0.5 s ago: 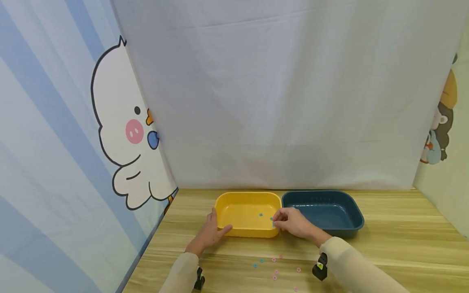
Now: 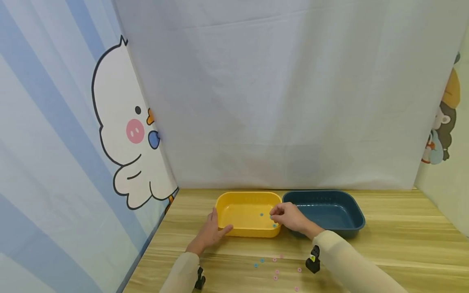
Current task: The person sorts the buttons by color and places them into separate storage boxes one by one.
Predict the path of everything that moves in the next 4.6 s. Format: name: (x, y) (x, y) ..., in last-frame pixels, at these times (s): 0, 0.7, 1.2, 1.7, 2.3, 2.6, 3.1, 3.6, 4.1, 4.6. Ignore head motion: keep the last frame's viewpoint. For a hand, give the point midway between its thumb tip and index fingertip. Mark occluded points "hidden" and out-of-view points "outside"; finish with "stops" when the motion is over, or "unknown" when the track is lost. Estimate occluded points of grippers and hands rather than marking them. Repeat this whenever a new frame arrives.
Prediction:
right hand: (266, 212) (263, 209) (262, 209) (260, 208) (261, 206) (261, 206) (262, 211) (262, 223) (261, 241) (260, 251)

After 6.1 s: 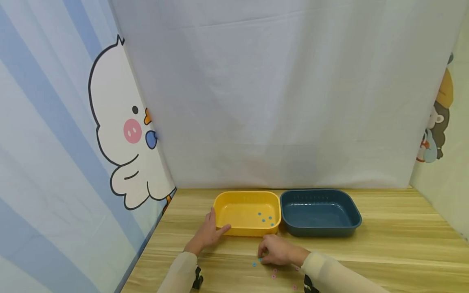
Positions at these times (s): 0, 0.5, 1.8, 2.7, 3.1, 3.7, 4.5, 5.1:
small blue button: (261, 260) (260, 260) (265, 246) (271, 224) (270, 216) (271, 211) (271, 207) (271, 205)
right hand: (256, 253) (256, 254) (261, 239) (265, 220) (266, 211) (265, 206) (265, 202) (265, 200)

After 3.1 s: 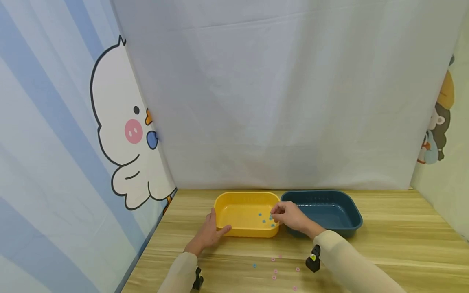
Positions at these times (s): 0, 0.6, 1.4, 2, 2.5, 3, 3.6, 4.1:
small blue button: (271, 216) (271, 212) (272, 208) (272, 205) (272, 215) stops
right hand: (266, 211) (266, 207) (266, 202) (266, 200) (267, 199) (266, 202) (264, 214) (258, 236)

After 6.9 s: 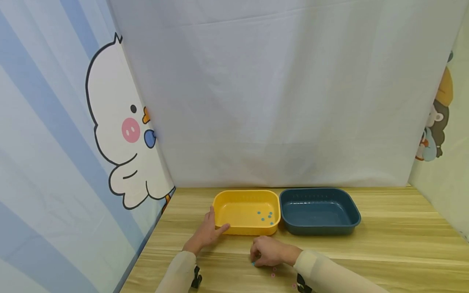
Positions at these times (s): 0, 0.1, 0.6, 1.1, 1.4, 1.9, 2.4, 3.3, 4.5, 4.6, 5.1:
small blue button: (254, 264) (253, 264) (254, 263) (257, 256) (260, 249) (266, 237) (269, 222) (261, 212) (257, 223) stops
right hand: (250, 257) (250, 257) (253, 256) (254, 248) (256, 243) (261, 232) (264, 218) (257, 208) (253, 207) (253, 207) (256, 209)

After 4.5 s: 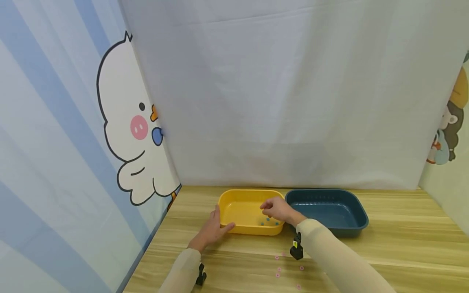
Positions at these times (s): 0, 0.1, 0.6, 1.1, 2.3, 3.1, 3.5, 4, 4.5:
right hand: (258, 206) (258, 206) (261, 209) (269, 215) (329, 206) (342, 205) (343, 206) unknown

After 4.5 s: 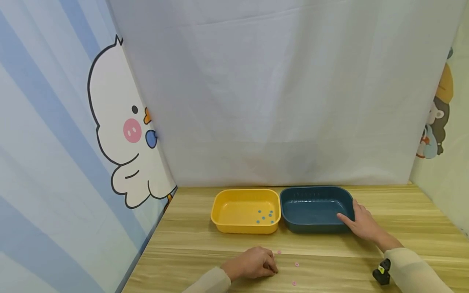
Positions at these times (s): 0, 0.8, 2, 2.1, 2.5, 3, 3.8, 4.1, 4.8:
small pink button: hidden (274, 271) (273, 219) (274, 213) (284, 204) (288, 205) (288, 206) (287, 214) (287, 214)
left hand: (270, 266) (268, 265) (268, 215) (269, 211) (279, 202) (283, 203) (283, 202) (282, 202) (282, 214)

